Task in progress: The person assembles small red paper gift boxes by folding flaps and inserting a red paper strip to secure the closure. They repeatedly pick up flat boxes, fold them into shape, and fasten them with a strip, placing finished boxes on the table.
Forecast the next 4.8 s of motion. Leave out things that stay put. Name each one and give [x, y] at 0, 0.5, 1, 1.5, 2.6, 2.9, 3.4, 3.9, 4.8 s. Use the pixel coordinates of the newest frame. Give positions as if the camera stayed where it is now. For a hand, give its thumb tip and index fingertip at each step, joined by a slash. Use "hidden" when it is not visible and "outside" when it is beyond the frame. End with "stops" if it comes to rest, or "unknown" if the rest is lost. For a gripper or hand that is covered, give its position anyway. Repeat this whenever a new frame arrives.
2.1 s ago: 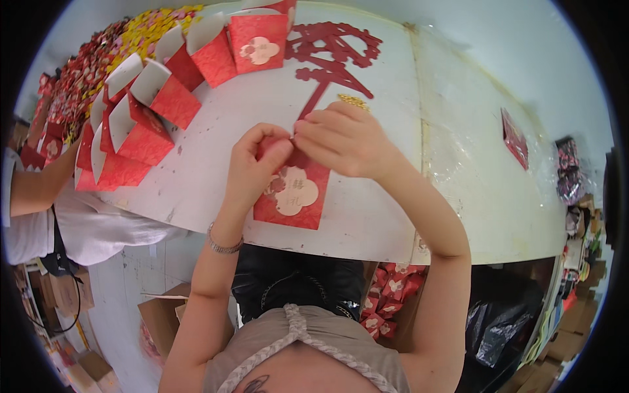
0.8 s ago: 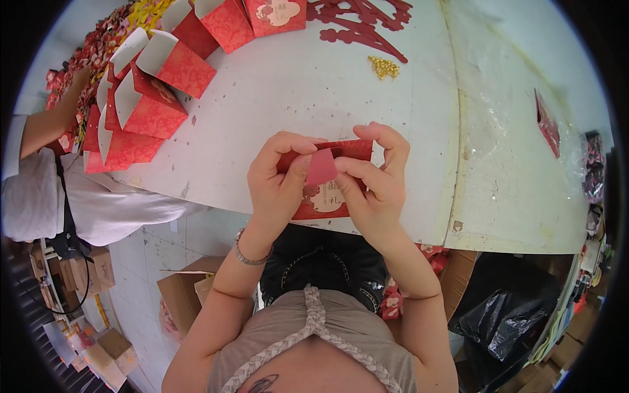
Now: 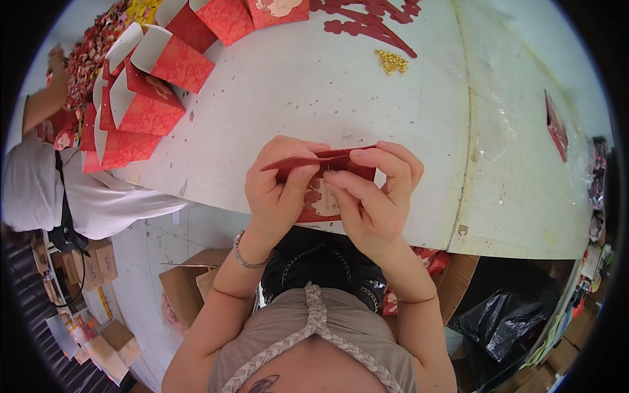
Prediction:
red paper gift box: [322, 189] [325, 195] [312, 197] [305, 190] [316, 201] [325, 202] [436, 316] hidden hidden
red paper gift box: [126, 145] [126, 145] [126, 145] [126, 145] [126, 145] [126, 145] [122, 140] [237, 161] [325, 165]
dark red handle strip: [300, 162] [315, 111] [302, 169] [287, 180] [304, 177] [313, 186] hidden hidden hidden
small gold fastener pin: [327, 169] [325, 173] [318, 184] hidden hidden hidden hidden hidden hidden
left hand: [311, 162]/[313, 157] [301, 160]/[303, 153] [287, 155]/[313, 133] [282, 162]/[295, 153] [302, 186]/[303, 174] [311, 200]/[312, 185] [160, 149]/[144, 144] [290, 190]/[266, 171] [289, 141]/[300, 142]
right hand: [335, 183]/[336, 174] [331, 178]/[347, 164] [326, 193]/[347, 192] [323, 197]/[346, 193] [329, 196]/[344, 188] [326, 200]/[343, 201] [445, 262]/[455, 240] [284, 210]/[304, 177] [384, 153]/[370, 142]

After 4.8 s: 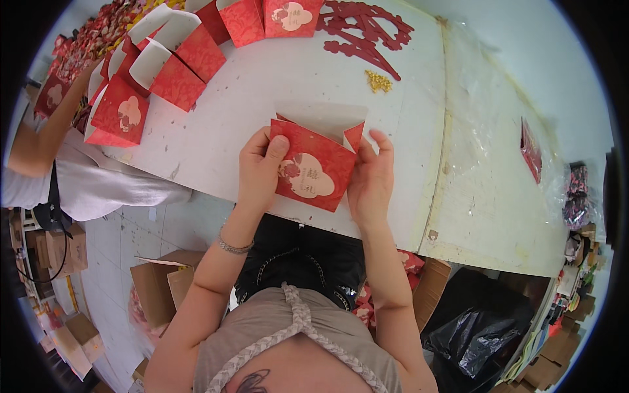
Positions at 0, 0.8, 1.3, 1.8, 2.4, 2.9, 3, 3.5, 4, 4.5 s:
red paper gift box: [313, 160] [316, 162] [315, 174] [311, 178] [306, 175] [305, 134] [301, 139] [302, 142] [314, 170] [313, 172]
dark red handle strip: hidden hidden hidden hidden hidden hidden hidden [369, 27] [318, 103] [311, 105]
left hand: [284, 135]/[293, 139] [295, 136]/[297, 134] [297, 133]/[303, 123] [296, 133]/[299, 131] [287, 130]/[285, 113] [283, 100]/[281, 92] [282, 103]/[279, 95] [294, 104]/[295, 99] [300, 134]/[302, 112] [296, 136]/[297, 127]
right hand: [365, 154]/[353, 145] [339, 148]/[348, 145] [335, 146]/[345, 125] [336, 148]/[330, 146] [335, 154]/[334, 145] [366, 54]/[362, 49] [358, 53]/[360, 47] [374, 38]/[374, 31] [359, 125]/[355, 112] [372, 121]/[372, 120]

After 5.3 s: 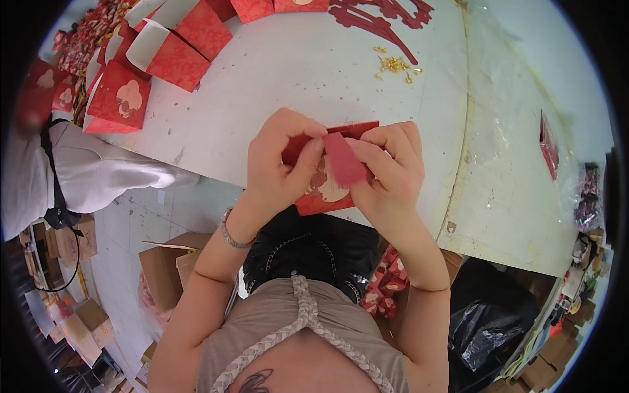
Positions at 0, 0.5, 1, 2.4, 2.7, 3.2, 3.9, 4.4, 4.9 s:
red paper gift box: [329, 172] [333, 179] [316, 185] [306, 177] [329, 185] [324, 190] [320, 198] [337, 208] hidden
red paper gift box: [171, 59] [171, 59] [171, 59] [171, 59] [171, 59] [171, 59] [171, 59] [171, 59] [304, 116]
dark red handle strip: [342, 160] [352, 113] [320, 144] [311, 188] [308, 192] [323, 160] [339, 155] [378, 182] hidden
left hand: [319, 138]/[320, 129] [332, 136]/[329, 114] [308, 122]/[327, 119] [317, 187]/[333, 165] [301, 182]/[323, 163] [311, 171]/[313, 159] [318, 169]/[315, 154] [302, 153]/[297, 131] [335, 159]/[314, 115]
right hand: [343, 155]/[347, 145] [339, 161]/[351, 151] [332, 180]/[346, 173] [336, 193]/[339, 178] [336, 187]/[340, 176] [333, 180]/[350, 170] [333, 165]/[333, 146] [374, 189]/[371, 180] [328, 196]/[361, 166]

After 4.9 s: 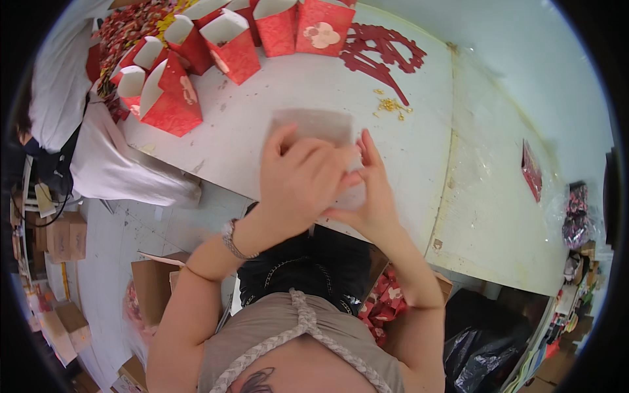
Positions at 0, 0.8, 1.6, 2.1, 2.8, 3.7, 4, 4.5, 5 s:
red paper gift box: [313, 142] [327, 179] [318, 196] [315, 188] [316, 144] [315, 177] [319, 180] [349, 144] [364, 153]
dark red handle strip: hidden hidden hidden [384, 76] [375, 69] [323, 101] [310, 148] [355, 79] hidden
left hand: [339, 174]/[328, 136] [308, 151]/[309, 149] [309, 145]/[315, 140] [301, 143]/[310, 132] [313, 97]/[316, 93] [316, 136]/[316, 122] [316, 142]/[314, 139] [344, 101]/[341, 97] [354, 109]/[356, 104]
right hand: [331, 208]/[359, 183] [352, 166]/[356, 159] [345, 159]/[341, 157] [355, 166]/[350, 157] [390, 79]/[395, 81] [377, 122]/[377, 122] [378, 126]/[376, 122] [357, 157]/[362, 149] [322, 246]/[321, 240]

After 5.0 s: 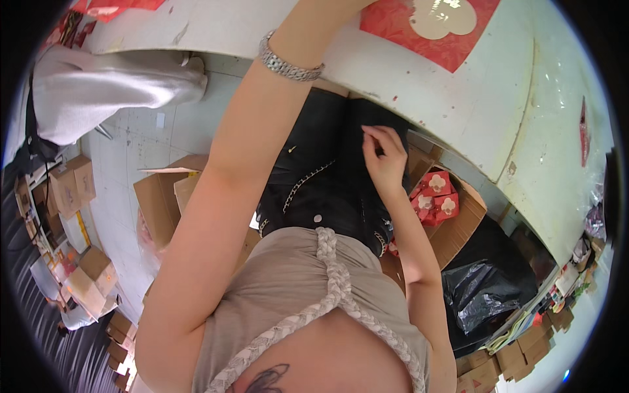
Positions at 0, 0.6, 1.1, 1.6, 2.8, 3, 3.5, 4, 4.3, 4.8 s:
red paper gift box: [432, 25] [419, 18] [418, 18] [421, 27] [429, 33] [408, 28] [426, 16] [432, 7] [422, 14] [407, 22]
dark red handle strip: hidden hidden outside [441, 16] outside outside outside outside [470, 9] [425, 21]
small gold fastener pin: [292, 149] [332, 135] [433, 106] hidden hidden hidden hidden hidden hidden hidden
left hand: outside outside outside outside outside outside outside outside [385, 59]/[417, 11] [379, 44]/[395, 20]
right hand: [364, 138]/[363, 130] [301, 156]/[296, 150] [406, 118]/[440, 112] [432, 15]/[450, 1] [419, 32]/[456, 39] [418, 41]/[453, 47] [425, 53]/[453, 56] [423, 49]/[454, 50] [421, 55]/[449, 47] [406, 53]/[438, 44]

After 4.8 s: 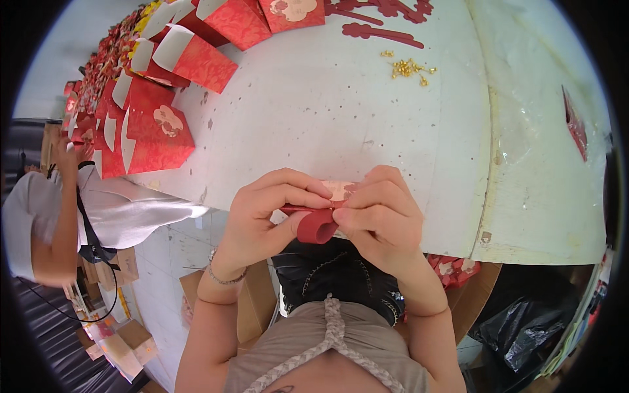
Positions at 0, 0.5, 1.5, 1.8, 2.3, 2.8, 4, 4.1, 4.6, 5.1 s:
red paper gift box: [329, 198] [338, 217] hidden hidden hidden hidden hidden hidden hidden hidden
red paper gift box: [157, 138] [157, 138] [347, 117] [361, 143] [352, 159] [341, 161] [354, 172] [356, 167] stops
dark red handle strip: [316, 227] [332, 186] hidden hidden hidden hidden hidden hidden hidden hidden
left hand: [316, 219]/[321, 201] [324, 212]/[327, 193] [305, 145]/[267, 96] [320, 178]/[309, 151] [305, 173]/[314, 150] [293, 178]/[299, 157] [311, 152]/[318, 160] [319, 152]/[321, 156] [311, 140]/[311, 135] [304, 140]/[309, 136]
right hand: [333, 220]/[343, 218] [336, 202]/[361, 212] [346, 191]/[378, 168] [394, 206]/[400, 157] [378, 176]/[376, 169] [374, 184]/[381, 147] [370, 158]/[374, 149] [372, 152]/[382, 144] [385, 146]/[401, 147] [381, 152]/[400, 153]

